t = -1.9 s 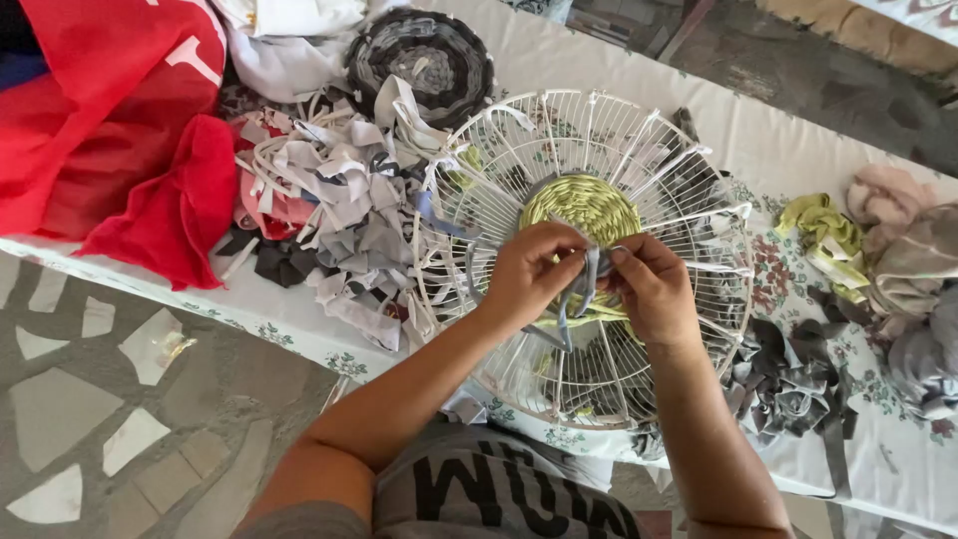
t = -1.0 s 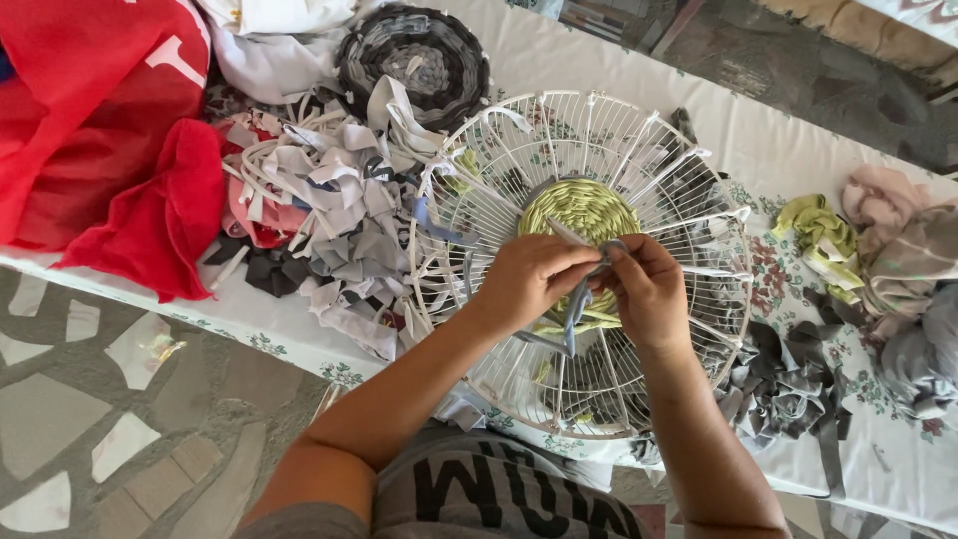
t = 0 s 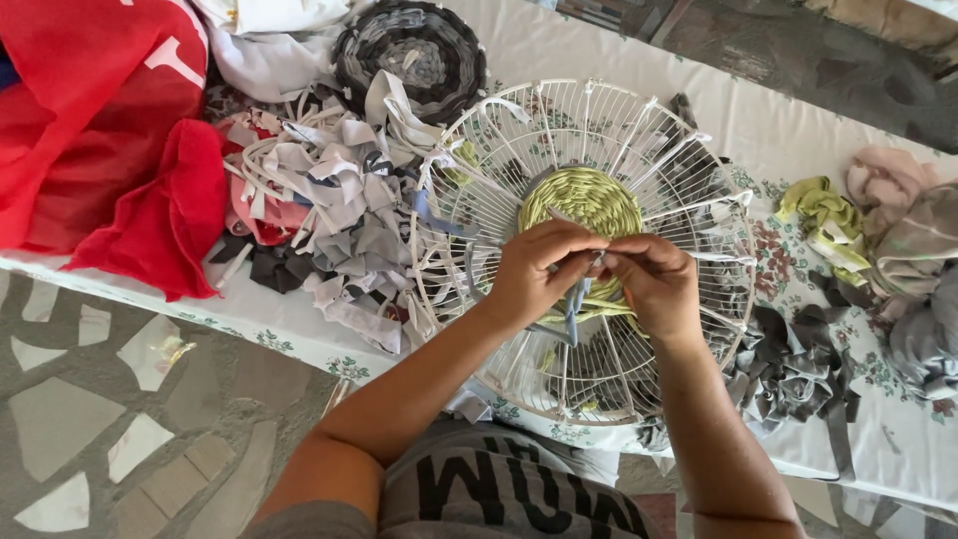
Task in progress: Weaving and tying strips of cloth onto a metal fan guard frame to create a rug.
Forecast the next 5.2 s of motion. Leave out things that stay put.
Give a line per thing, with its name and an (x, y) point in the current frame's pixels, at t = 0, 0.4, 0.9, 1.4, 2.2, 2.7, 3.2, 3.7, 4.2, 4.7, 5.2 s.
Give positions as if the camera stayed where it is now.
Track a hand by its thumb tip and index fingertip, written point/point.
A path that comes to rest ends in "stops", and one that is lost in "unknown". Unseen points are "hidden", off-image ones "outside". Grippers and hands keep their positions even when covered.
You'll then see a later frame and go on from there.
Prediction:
gray and green cloth strips: (584, 280) (612, 248) (612, 252) (610, 255) (605, 264) (581, 272) (604, 258) (635, 259) (596, 269) (628, 263) (674, 262)
left hand: (590, 254)/(602, 241) (551, 259)/(552, 255) (550, 271)/(556, 266) (564, 266)/(569, 266) (567, 270)/(573, 265) (560, 257)/(563, 250) (577, 269)/(585, 258) (592, 286)/(600, 279) (569, 258)/(576, 249) (591, 277)/(596, 270) (588, 294)/(597, 299)
right hand: (600, 260)/(604, 248) (787, 192)/(781, 207) (707, 206)/(695, 232) (654, 217)/(643, 227) (631, 240)/(630, 244) (609, 268)/(602, 269) (635, 213)/(628, 234) (707, 170)/(687, 182) (618, 261)/(612, 265) (667, 202)/(655, 220) (771, 184)/(758, 211)

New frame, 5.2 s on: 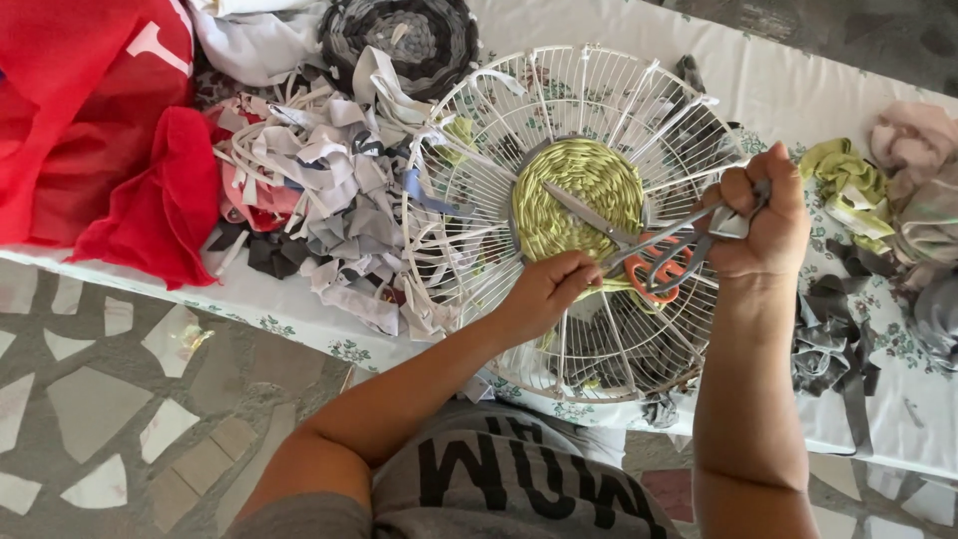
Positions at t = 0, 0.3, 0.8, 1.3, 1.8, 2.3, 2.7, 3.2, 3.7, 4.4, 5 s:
gray and green cloth strips: (681, 240) (687, 245) (621, 296) (602, 282) (635, 284) (623, 289) (665, 266) (668, 256) (692, 238) (679, 251) (674, 247)
orange-handled scissors: (623, 241) (623, 241) (607, 240) (596, 194) stops
left hand: (590, 275)/(600, 281) (604, 298)/(605, 302) (599, 329)/(625, 303) (568, 302)/(560, 294) (572, 290)/(580, 287) (585, 298)/(590, 287) (598, 292)/(583, 294) (662, 251)/(671, 243) (687, 266)/(699, 230) (668, 271)/(680, 234) (659, 247)/(684, 216)
right hand: (785, 151)/(772, 182) (808, 156)/(803, 185) (596, 253)/(611, 236) (598, 293)/(589, 248) (689, 262)/(679, 249) (644, 291)/(644, 284) (708, 251)/(698, 235) (638, 311)/(639, 260) (695, 263)/(688, 253) (674, 276)/(667, 255) (648, 292)/(658, 265)

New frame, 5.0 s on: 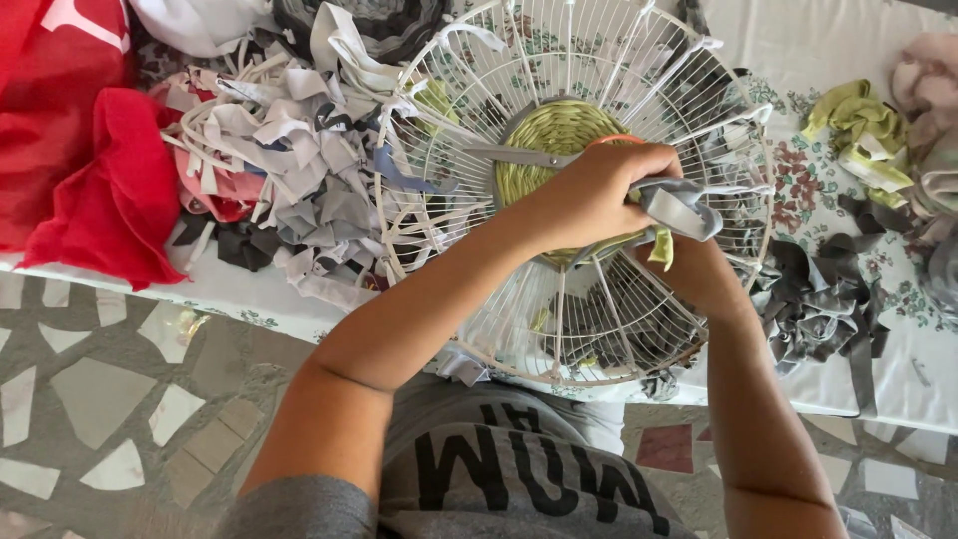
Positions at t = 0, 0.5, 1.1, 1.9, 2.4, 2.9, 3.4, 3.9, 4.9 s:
gray and green cloth strips: (674, 210) (647, 229) (646, 266) (651, 276) (647, 260) (672, 224) (710, 195) (712, 214) (721, 210)
left hand: (655, 213)/(682, 177) (632, 239)/(659, 216) (618, 297)/(618, 296) (634, 342)/(649, 305) (619, 319)/(655, 314) (605, 246)/(623, 227) (678, 202)/(678, 199) (704, 200)/(713, 186) (664, 207)/(712, 125)
right hand: (647, 258)/(657, 228) (708, 219)/(698, 206) (647, 301)/(631, 261) (647, 303)/(615, 261) (647, 280)/(637, 262) (721, 198)/(699, 187) (741, 182)/(721, 167) (692, 223)/(694, 214) (739, 184)/(743, 177)

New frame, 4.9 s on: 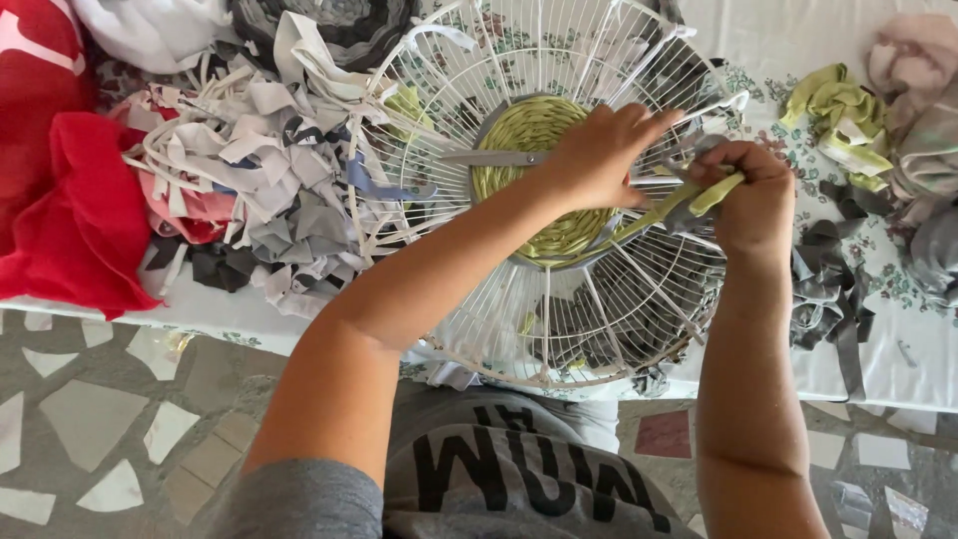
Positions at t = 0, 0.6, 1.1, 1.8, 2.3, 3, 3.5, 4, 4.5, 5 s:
gray and green cloth strips: (692, 195) (686, 194) (678, 183) (659, 180) (623, 143) (663, 55) (657, 58) (670, 64) (653, 74) (603, 101)
left hand: (637, 194)/(677, 109) (630, 170)/(634, 173) (646, 187)/(645, 182) (627, 169)/(627, 164) (602, 129)/(627, 102) (636, 57)/(660, 23) (632, 70)/outside (637, 56)/(705, 29) (597, 101)/(599, 91) (583, 120)/(610, 81)
right hand: (708, 167)/(711, 160) (691, 161)/(699, 184) (687, 153)/(665, 151) (655, 195)/(655, 156) (607, 193)/(635, 168) (641, 93)/(652, 62) (631, 79)/(642, 47) (632, 80)/(650, 39) (623, 62)/(647, 61) (613, 120)/(602, 77)

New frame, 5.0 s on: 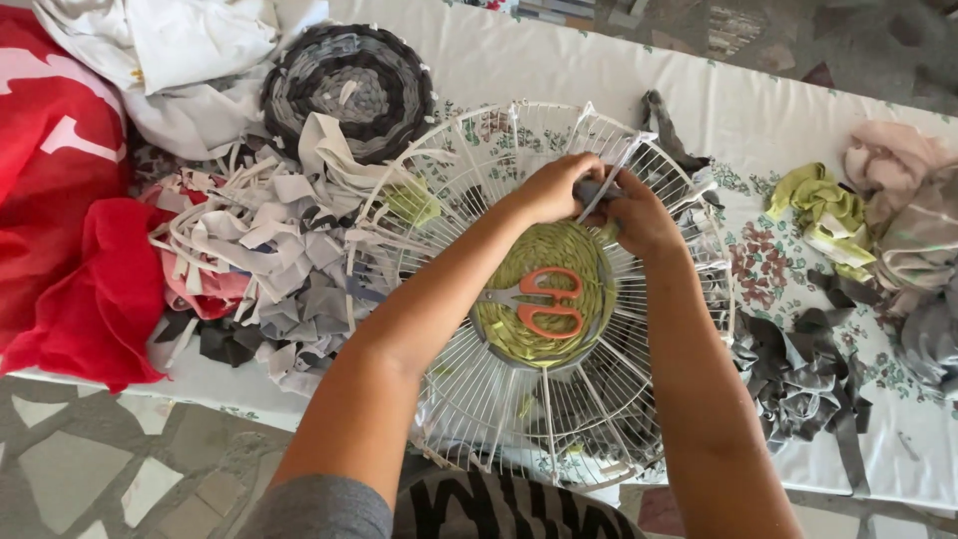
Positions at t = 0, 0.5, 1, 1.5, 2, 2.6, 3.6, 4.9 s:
gray and green cloth strips: (594, 192) (568, 155) (509, 151) (549, 171) (546, 155) (573, 150) (469, 156) (455, 256)
orange-handled scissors: (513, 296) (513, 296) (513, 296) (513, 296) (513, 296) (513, 296) (513, 296) (558, 229)
white wire fan guard with green weaving: (542, 289) (542, 289) (542, 289) (542, 289) (542, 289) (542, 289) (526, 271) (543, 252)
left hand: (576, 207)/(601, 173) (564, 142)/(564, 129) (458, 65)/(468, 57) (527, 190)/(530, 168) (560, 150)/(552, 146) (487, 114)/(488, 92) (464, 163)/(477, 144) (446, 275)/(453, 268)
right hand: (604, 211)/(593, 171) (599, 185)/(598, 170) (557, 195)/(558, 191) (570, 185)/(569, 167) (547, 190)/(549, 155) (568, 153)/(571, 140) (546, 199)/(546, 168) (557, 226)/(555, 198)

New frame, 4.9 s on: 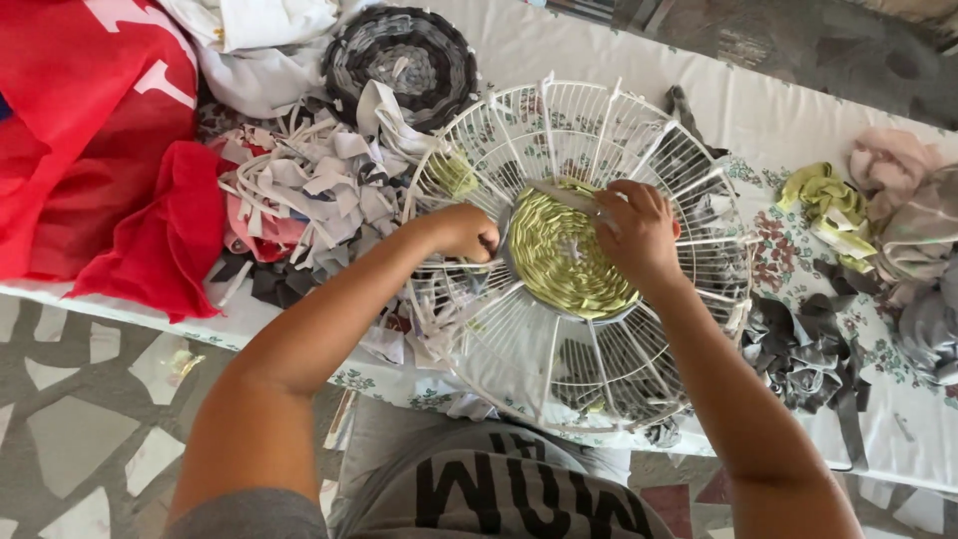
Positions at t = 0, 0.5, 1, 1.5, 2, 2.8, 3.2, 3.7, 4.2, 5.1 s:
gray and green cloth strips: (494, 247) (502, 273) (596, 268) (574, 338) (583, 274) (566, 335) (593, 331) (579, 352) (547, 352) (545, 376)
left hand: (485, 264)/(491, 258) (500, 264)/(516, 255) (485, 268)/(496, 255) (511, 278)/(513, 277) (510, 291)/(511, 286) (523, 299)/(516, 296) (567, 331)/(558, 335) (545, 350)/(540, 363) (544, 337)/(540, 345) (566, 395)/(561, 386)
right hand: (595, 221)/(596, 196) (486, 296)/(517, 288) (665, 295)/(643, 296) (602, 372)/(590, 382) (553, 300)/(550, 289) (578, 366)/(547, 345) (623, 340)/(609, 331) (603, 365)/(591, 362) (586, 397)/(569, 384) (564, 339)/(567, 324)

